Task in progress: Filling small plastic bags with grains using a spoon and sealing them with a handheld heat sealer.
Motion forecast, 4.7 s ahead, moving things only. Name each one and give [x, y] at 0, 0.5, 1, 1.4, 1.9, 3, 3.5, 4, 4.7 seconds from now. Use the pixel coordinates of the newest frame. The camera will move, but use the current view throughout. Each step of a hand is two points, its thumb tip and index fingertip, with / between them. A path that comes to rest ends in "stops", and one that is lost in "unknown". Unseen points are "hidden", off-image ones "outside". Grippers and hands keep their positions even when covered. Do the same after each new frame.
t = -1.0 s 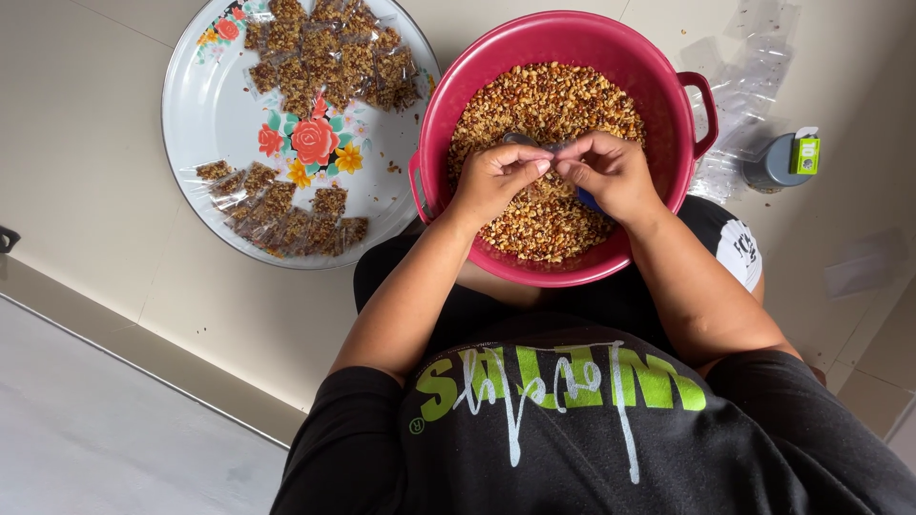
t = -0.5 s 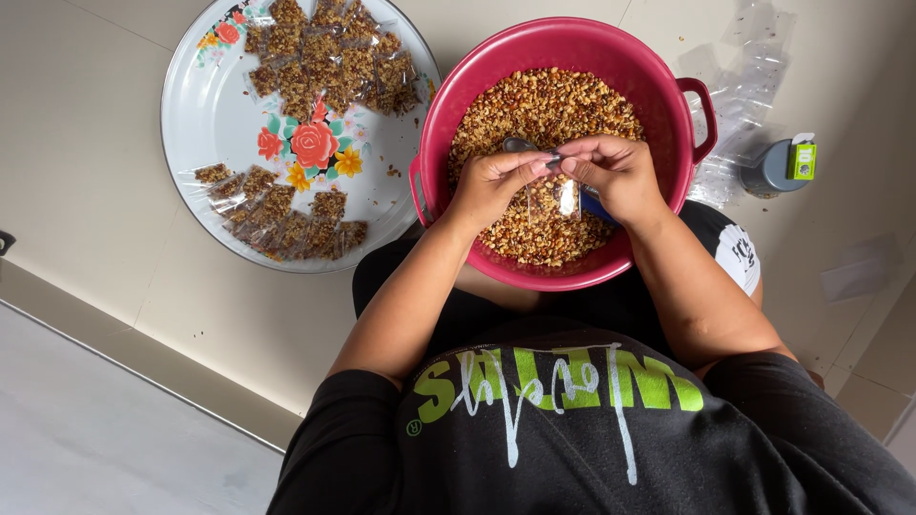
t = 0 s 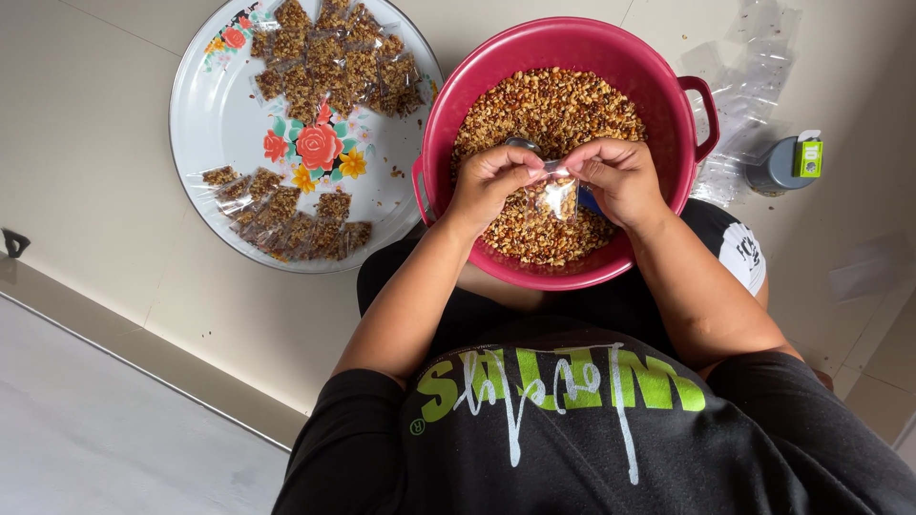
small clear plastic bag of grains: [554, 192] [549, 183] [550, 185] [554, 186] [543, 186] [541, 177] [543, 179] [563, 186] [566, 186]
blue handheld stapler-like sealer: [590, 200] [590, 200] [590, 200] [590, 200] [590, 200] [571, 189] [587, 167] [591, 133] [582, 135]
left hand: [537, 170]/[541, 163] [540, 167]/[538, 166] [546, 168]/[551, 162] [551, 173]/[554, 170] [532, 161]/[535, 163] [524, 150]/[537, 141] [538, 163]/[535, 159] [544, 167]/[544, 161] [558, 175]/[549, 155]
right hand: [568, 162]/[568, 158] [562, 163]/[566, 158] [556, 168]/[559, 165] [558, 168]/[564, 172] [561, 169]/[569, 173] [577, 181]/[582, 168] [581, 162]/[603, 149] [579, 142]/[582, 145] [569, 151]/[580, 141]

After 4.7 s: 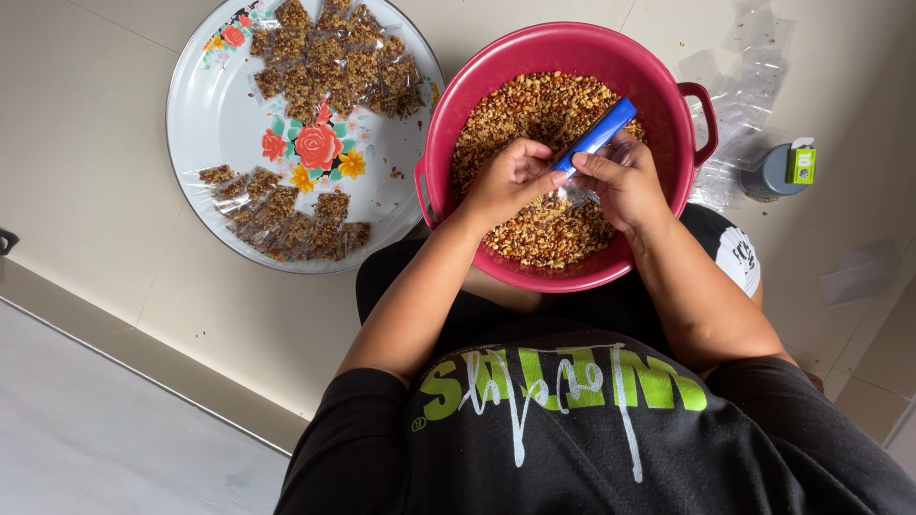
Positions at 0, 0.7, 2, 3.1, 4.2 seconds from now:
small clear plastic bag of grains: [570, 189] [569, 189] [573, 190] [558, 174] [551, 171]
left hand: [562, 177]/[552, 158] [560, 178]/[547, 161] [568, 196]/[557, 182] [551, 176]/[545, 168] [562, 183]/[553, 175]

